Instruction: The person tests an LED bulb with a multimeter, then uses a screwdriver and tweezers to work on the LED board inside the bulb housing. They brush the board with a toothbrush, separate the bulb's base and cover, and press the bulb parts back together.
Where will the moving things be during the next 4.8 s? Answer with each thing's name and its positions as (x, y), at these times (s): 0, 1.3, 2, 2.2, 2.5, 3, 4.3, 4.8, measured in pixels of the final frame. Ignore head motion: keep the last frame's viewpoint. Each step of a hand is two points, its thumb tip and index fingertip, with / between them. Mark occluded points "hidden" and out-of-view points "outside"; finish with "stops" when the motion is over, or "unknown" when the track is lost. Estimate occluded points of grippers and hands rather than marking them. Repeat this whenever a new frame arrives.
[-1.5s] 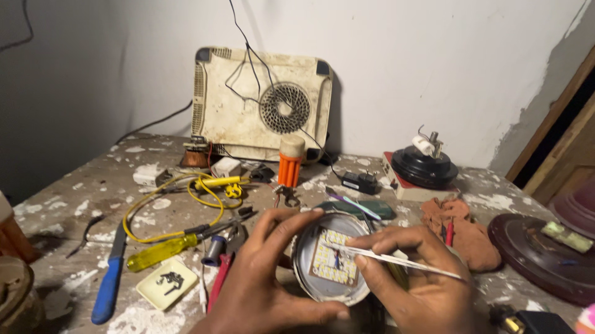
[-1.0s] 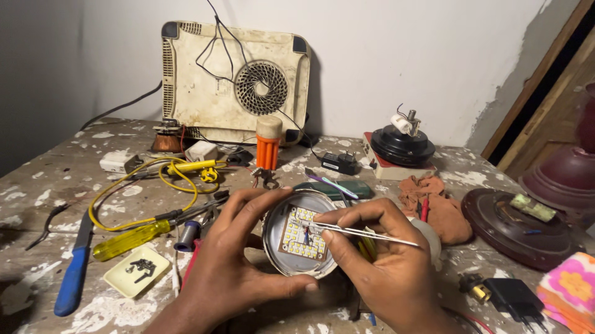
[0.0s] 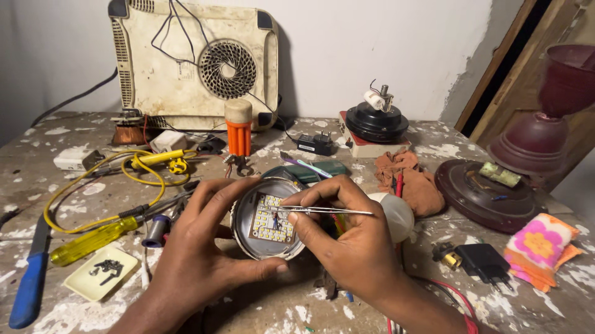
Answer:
round bulb housing with LED board: (270, 220) (274, 220) (223, 183) (195, 170) (212, 176) (194, 167) (246, 186) (254, 199)
metal tweezers: (323, 211) (327, 205) (315, 183) (273, 250) (268, 270) (265, 273) (262, 278) (262, 278)
purple toothbrush: (309, 166) (309, 166) (309, 166) (309, 166) (309, 166) (309, 166) (318, 139) (297, 178)
left hand: (281, 269)/(257, 180) (284, 273)/(261, 177) (243, 219)/(190, 149) (220, 198)/(157, 146) (232, 207)/(178, 148) (217, 193)/(156, 142) (262, 223)/(220, 144) (267, 239)/(232, 162)
right hand: (294, 220)/(306, 206) (300, 216)/(310, 202) (301, 208)/(299, 194) (282, 271)/(275, 243) (287, 287)/(284, 273) (282, 288)/(275, 268) (341, 153)/(346, 147) (331, 189)/(345, 181)

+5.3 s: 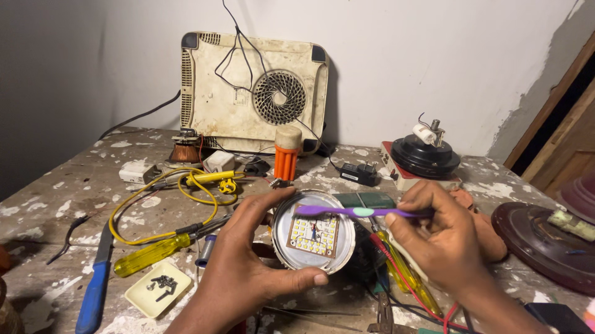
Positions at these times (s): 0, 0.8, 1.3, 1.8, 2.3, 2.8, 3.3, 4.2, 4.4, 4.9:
round bulb housing with LED board: (314, 233) (302, 231) (292, 227) (294, 228) (304, 231) (313, 237) (316, 241) stops
purple toothbrush: (363, 212) (354, 217) (356, 216) (356, 219) (354, 227) (368, 210) (366, 223) (369, 217) (362, 226) (373, 221)
left hand: (322, 281)/(291, 191) (308, 278)/(283, 188) (299, 273)/(277, 186) (301, 272)/(279, 186) (311, 277)/(284, 188) (321, 287)/(298, 192) (322, 291)/(302, 195) stops
right hand: (390, 220)/(408, 219) (377, 222)/(398, 217) (381, 227)/(367, 210) (369, 225)/(357, 213) (368, 228)/(360, 219) (386, 218)/(377, 211) (387, 227)/(376, 219) (389, 223)/(379, 216) (381, 226)/(371, 220) (393, 225)/(383, 218)

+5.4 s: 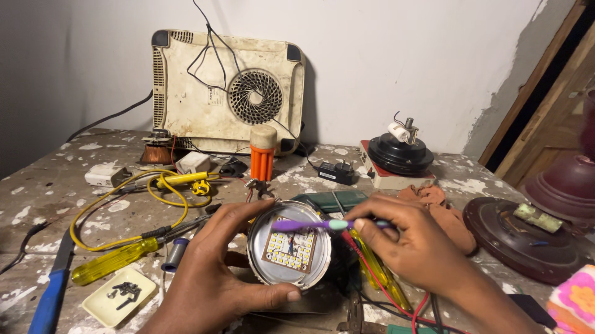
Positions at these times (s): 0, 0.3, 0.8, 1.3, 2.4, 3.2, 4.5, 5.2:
round bulb housing with LED board: (289, 246) (266, 222) (263, 217) (260, 215) (304, 265) (307, 273) (300, 262) (300, 261)
metal tweezers: (284, 316) (284, 316) (284, 316) (271, 329) (366, 217) (356, 261) (349, 242) (348, 245)
purple toothbrush: (337, 225) (373, 200) (397, 231) stops
left hand: (291, 297)/(272, 202) (278, 267)/(243, 181) (276, 263)/(238, 177) (273, 256)/(234, 178) (304, 323)/(290, 218) (307, 333)/(300, 228) (308, 319)/(288, 217) (308, 318)/(287, 218)
right hand: (358, 227)/(351, 222) (391, 204)/(391, 198) (316, 292)/(323, 277) (303, 327)/(304, 308) (343, 238)/(344, 217) (334, 270)/(330, 249) (331, 254)/(325, 237) (328, 254)/(326, 241)

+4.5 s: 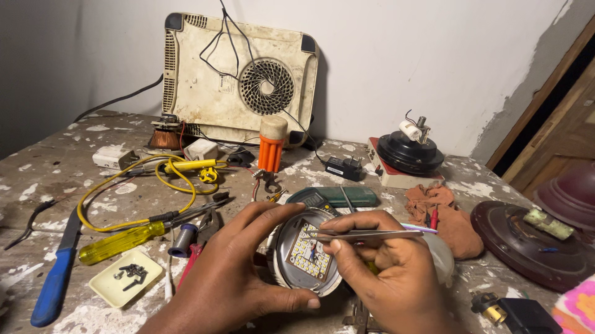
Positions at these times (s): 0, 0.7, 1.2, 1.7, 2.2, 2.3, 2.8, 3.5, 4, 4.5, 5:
round bulb housing with LED board: (308, 253) (308, 253) (309, 253) (311, 254) (310, 250) (310, 251) (306, 252) (297, 246) stops
metal tweezers: (365, 235) (362, 239) (364, 240) (366, 239) (369, 231) (369, 233) (364, 237) (347, 237) (346, 228) (352, 226) (353, 225)
left hand: (314, 311)/(297, 208) (313, 310)/(296, 209) (315, 312)/(297, 210) (316, 311)/(299, 208) (316, 307)/(298, 204) (316, 307)/(298, 204) (315, 307)/(297, 205) (299, 294)/(289, 201) (299, 294)/(289, 199) (305, 294)/(290, 202) (306, 298)/(291, 203)
right hand: (339, 247)/(333, 230) (336, 247)/(334, 235) (336, 249)/(333, 236) (337, 247)/(334, 236) (342, 242)/(342, 226) (342, 244)/(340, 229) (337, 246)/(338, 231) (317, 244)/(315, 231) (317, 237)/(317, 229) (325, 237)/(323, 225) (325, 236)/(324, 224)

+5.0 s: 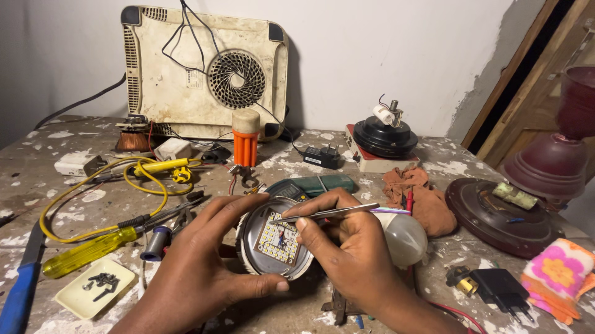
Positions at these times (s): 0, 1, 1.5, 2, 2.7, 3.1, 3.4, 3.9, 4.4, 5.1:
metal tweezers: (327, 212) (330, 218) (328, 224) (327, 224) (327, 228) (329, 227) (329, 218) (332, 197) (330, 209) (326, 205)
right hand: (301, 226)/(299, 214) (303, 232)/(302, 217) (301, 234)/(299, 221) (301, 235)/(298, 221) (301, 236)/(301, 224) (304, 236)/(300, 225) (299, 232)/(294, 221) (310, 214)/(309, 204) (305, 225)/(299, 214) (306, 221)/(305, 210)

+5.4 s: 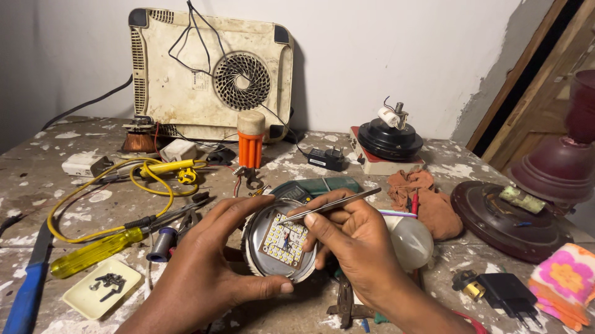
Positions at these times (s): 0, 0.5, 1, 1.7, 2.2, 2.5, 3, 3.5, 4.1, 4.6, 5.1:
metal tweezers: (331, 205) (331, 209) (331, 211) (331, 212) (332, 212) (330, 211) (330, 209) (329, 209) (335, 208) (335, 211) (332, 219)
right hand: (312, 217)/(313, 207) (309, 222)/(307, 211) (307, 225)/(300, 216) (305, 227)/(298, 216) (306, 224)/(299, 213) (306, 225)/(297, 214) (304, 224)/(300, 212) (304, 224)/(300, 212) (309, 225)/(308, 213) (309, 227)/(303, 216) (306, 232)/(298, 220)

